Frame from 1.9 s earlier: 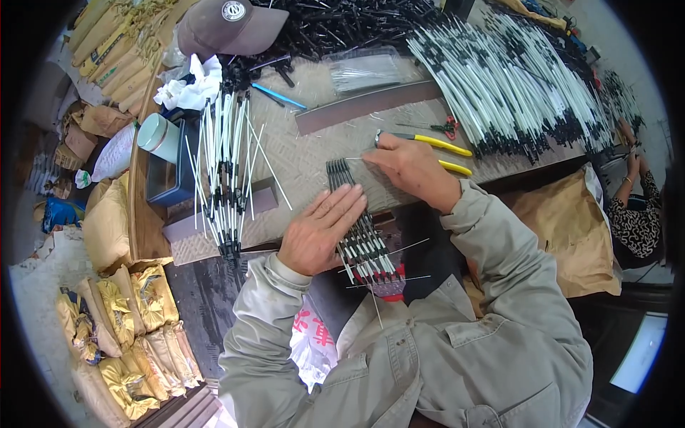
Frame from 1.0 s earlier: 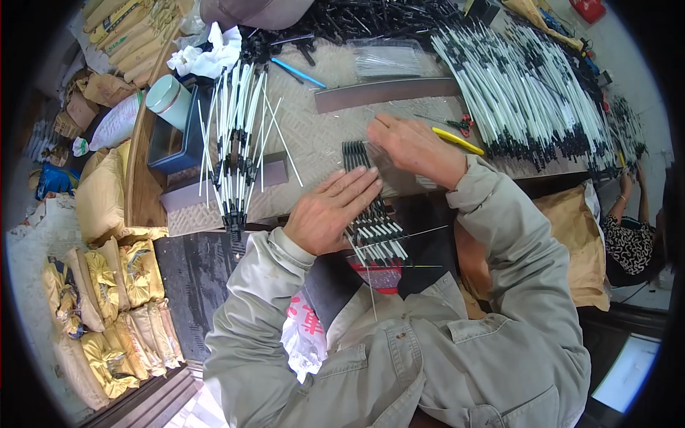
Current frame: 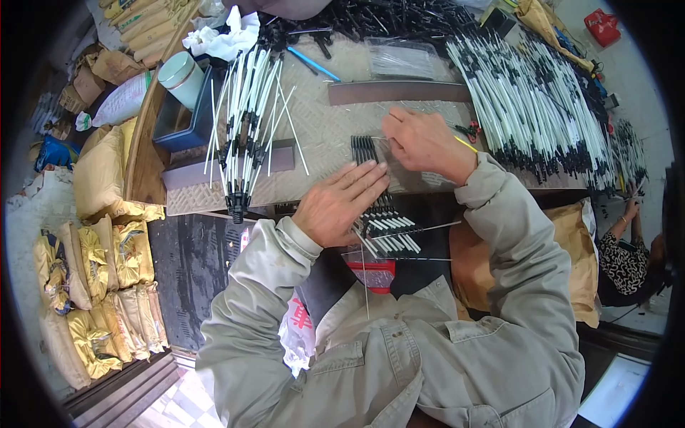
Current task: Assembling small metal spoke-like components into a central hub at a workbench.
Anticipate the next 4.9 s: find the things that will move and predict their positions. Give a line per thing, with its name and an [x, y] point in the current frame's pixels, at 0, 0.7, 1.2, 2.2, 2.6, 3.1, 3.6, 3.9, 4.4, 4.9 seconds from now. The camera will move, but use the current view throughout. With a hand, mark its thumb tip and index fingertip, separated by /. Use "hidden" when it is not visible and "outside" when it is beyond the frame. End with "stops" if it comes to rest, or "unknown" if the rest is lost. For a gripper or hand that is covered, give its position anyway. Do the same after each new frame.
bundle of white and black umbrella ribs: [378, 212] [394, 221] [401, 226] [411, 232] [416, 235] [399, 235] [402, 231] [401, 204] [418, 208] [496, 265]
thin metal wire: [366, 137] [367, 132] [367, 132] [367, 132] hidden hidden hidden hidden hidden [468, 212]
left hand: [364, 231]/[387, 178] [377, 233]/[406, 184] [392, 236]/[416, 201] [404, 235]/[424, 201] [401, 240]/[415, 199] [388, 249]/[401, 204] [392, 248]/[406, 203] [409, 230]/[412, 189] [415, 228]/[423, 185] [488, 286]/[484, 271]
right hand: [398, 138]/[396, 130] [428, 301]/[430, 260] [414, 276]/[426, 276] [412, 295]/[396, 280] [431, 337]/[439, 334] [419, 301]/[419, 296] [419, 295]/[435, 292] [458, 260]/[491, 217] [407, 237]/[398, 213] [508, 266]/[496, 248]

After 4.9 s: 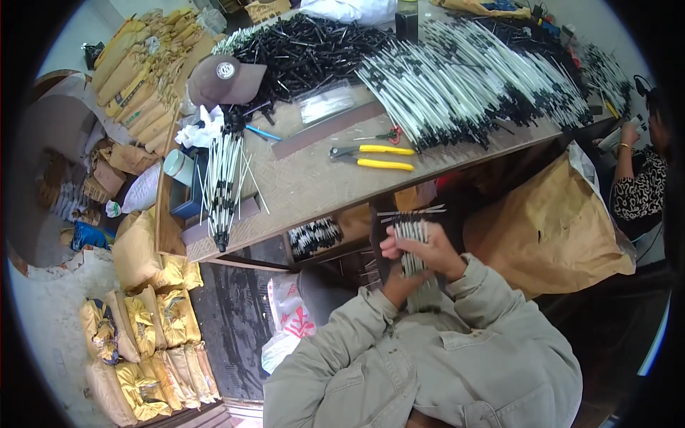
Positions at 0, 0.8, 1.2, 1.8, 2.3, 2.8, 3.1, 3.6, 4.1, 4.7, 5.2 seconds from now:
bundle of white and black umbrella ribs: [413, 246] [428, 213] [418, 209] [416, 220] [430, 248] [421, 261] [417, 257] [416, 256] [421, 252] [427, 251] [424, 257]
black plastic hub: hidden hidden hidden [278, 84] [346, 202] [383, 240] [378, 230] [387, 232] [394, 231] [401, 232] [398, 236]
thin metal wire: [411, 212] [428, 200] [417, 197] [416, 207] [432, 226] [416, 245] [413, 242] [412, 240] [415, 241] [418, 244] [417, 249]
blue pen-like tool: [263, 133] [263, 133] [263, 133] [287, 124] [296, 131] stops
left hand: [426, 271]/[425, 258] [236, 108]/[234, 97] [251, 109]/[254, 94] [277, 90]/[282, 79] [342, 163]/[347, 180] [369, 232]/[383, 227] [361, 223]/[377, 221] [372, 223]/[388, 221] [399, 245]/[385, 219] [402, 245]/[395, 218] [401, 250]/[391, 224]
right hand: [399, 241]/[389, 229] [416, 208]/[407, 203] [406, 207]/[398, 203] [402, 217]/[395, 215] [421, 246]/[411, 243] [409, 263]/[398, 246] [404, 258]/[392, 237] [405, 258]/[393, 241] [410, 258]/[403, 241] [414, 258]/[412, 248] [409, 265]/[407, 248]

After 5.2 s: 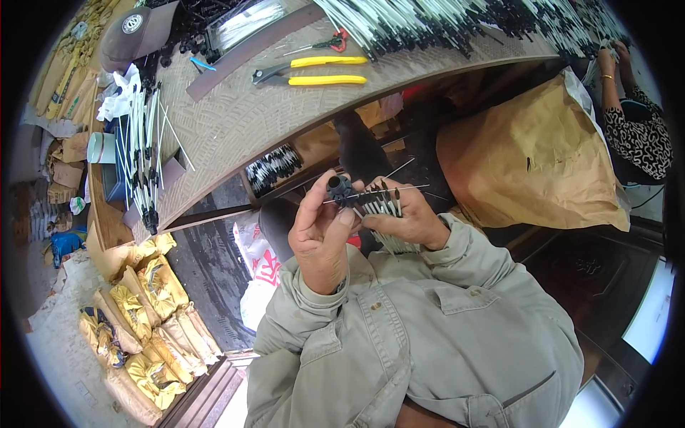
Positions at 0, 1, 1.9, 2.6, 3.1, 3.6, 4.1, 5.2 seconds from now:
bundle of white and black umbrella ribs: [385, 214] [379, 217] [375, 214] [383, 214] [395, 221] [392, 227] [393, 237] [405, 198]
black plastic hub: [340, 189] [327, 183] [329, 192] [333, 194] [348, 204] [339, 220] [361, 237] [364, 190]
thin metal wire: [377, 193] [358, 186] [350, 191] [356, 177] [377, 185] [368, 198] [381, 217] [391, 197]
left hand: [348, 212]/[328, 171] [330, 196]/[322, 170] [327, 208]/[320, 181] [325, 206]/[334, 180] [345, 222]/[344, 193] [334, 234]/[340, 204] [355, 253]/[362, 219] [372, 206]/[360, 171]
right hand: [364, 227]/[359, 203] [388, 166]/[374, 171] [355, 211]/[349, 194] [364, 206]/[361, 201] [375, 223]/[369, 198] [376, 220]/[378, 207] [384, 251]/[379, 231] [380, 213]/[400, 192]

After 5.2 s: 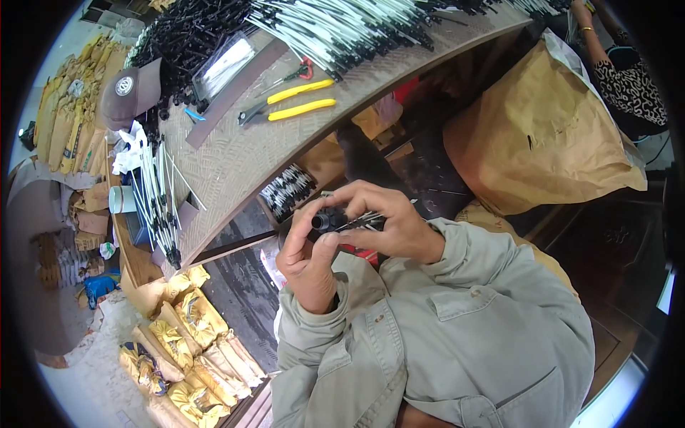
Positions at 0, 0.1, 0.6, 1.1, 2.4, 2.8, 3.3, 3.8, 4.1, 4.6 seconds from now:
bundle of white and black umbrella ribs: [364, 221] [358, 222] [358, 215] [360, 214] [342, 211] [346, 201] [340, 205] [344, 214] [348, 218] [358, 233]
black plastic hub: [326, 221] [317, 221] [317, 220] [320, 220] [304, 219] [306, 218] [297, 215] [305, 220] [310, 231] [320, 254]
thin metal wire: [351, 224] [340, 220] [329, 209] [342, 217] [317, 208] [319, 209] [304, 206] [313, 202] [317, 224] [329, 250]
left hand: [334, 235]/[322, 205] [323, 231]/[314, 209] [324, 229]/[313, 205] [329, 228]/[318, 205] [310, 222]/[300, 201] [316, 216]/[309, 195] [295, 219]/[302, 196] [302, 224]/[308, 200] [329, 214]/[311, 208] [341, 235]/[324, 231]
right hand: [343, 240]/[356, 218] [344, 241]/[349, 218] [353, 230]/[349, 213] [350, 238]/[342, 215] [349, 219]/[334, 203] [353, 219]/[338, 207] [340, 211]/[340, 204] [342, 211]/[345, 204] [347, 226]/[349, 218] [370, 255]/[365, 230]

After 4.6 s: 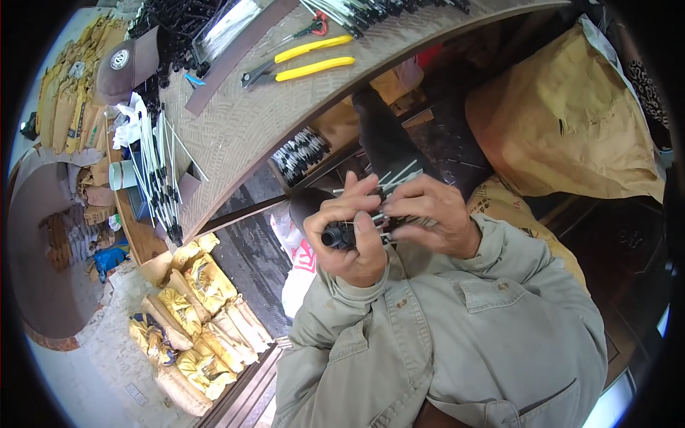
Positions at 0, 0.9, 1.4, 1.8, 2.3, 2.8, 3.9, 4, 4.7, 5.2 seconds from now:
bundle of white and black umbrella ribs: [383, 212] [257, 296] [242, 300] [239, 295] [236, 305] [258, 302] [264, 296] [263, 296] [268, 292] [248, 306]
black plastic hub: [337, 235] [219, 330] [241, 303] [240, 297] [236, 306] [256, 305] [268, 305] [267, 305] [270, 300] [248, 308]
yellow-handled cutting pliers: [299, 62] [299, 62] [302, 62] [333, 188] [333, 207] [360, 240] [383, 262] [382, 262] [382, 258] [370, 280]
thin metal wire: [348, 230] [223, 324] [246, 295] [243, 290] [238, 302] [261, 299] [281, 302] [279, 302] [283, 299] [257, 313]
left hand: [364, 214]/[343, 208] [231, 301]/[215, 314] [248, 285]/[233, 291] [247, 286]/[230, 285] [246, 294]/[226, 296] [266, 296]/[239, 282] [296, 328]/[277, 281] [298, 328]/[279, 286] [299, 324]/[281, 281] [269, 343]/[253, 275]
right hand: [394, 236]/[392, 208] [306, 129]/[305, 115] [248, 132]/[260, 115] [236, 250]/[216, 251] [246, 256]/[224, 265] [295, 283]/[281, 267] [340, 296]/[316, 274] [332, 301]/[327, 299] [342, 316]/[348, 299] [313, 328]/[335, 335]

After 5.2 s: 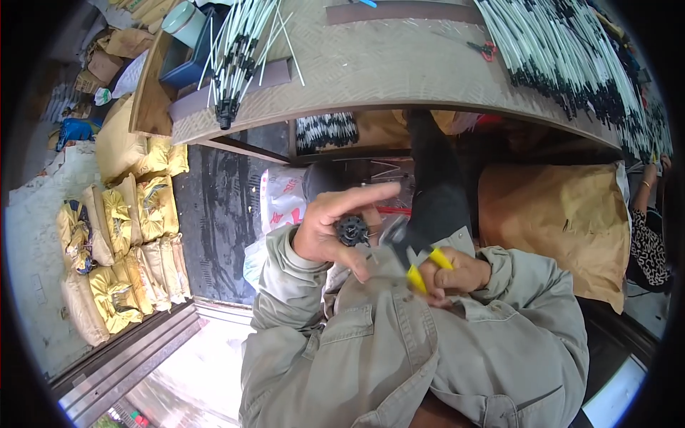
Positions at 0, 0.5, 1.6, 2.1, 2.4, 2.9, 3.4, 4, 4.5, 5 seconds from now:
bundle of white and black umbrella ribs: [353, 228] [366, 221] [375, 233] [356, 247] [316, 230] [320, 233] [322, 234] [329, 241] [389, 245] [433, 215]
black plastic hub: [351, 230] [371, 232] [377, 242] [355, 251] [309, 230] [314, 234] [316, 235] [325, 244] [366, 259] [416, 227]
yellow-handled cutting pliers: [420, 263] [383, 180] [394, 180] [387, 201] [393, 194] [400, 191] [402, 201] [405, 216] [444, 264] [492, 236]
left hand: [358, 292]/[390, 188] [416, 261]/[333, 168] [421, 253]/[332, 185] [392, 242]/[379, 226] [349, 225]/[336, 216] [352, 226]/[342, 218] [353, 224]/[341, 220] [356, 240]/[347, 228] [399, 292]/[405, 243] [445, 258]/[447, 204]
right hand: [438, 280]/[437, 299] [369, 216]/[364, 201] [376, 224]/[373, 209] [378, 235]/[377, 206] [406, 180]/[413, 185] [394, 171]/[381, 166] [398, 188]/[396, 184] [417, 215]/[417, 210] [461, 273]/[436, 275] [515, 251]/[483, 229]

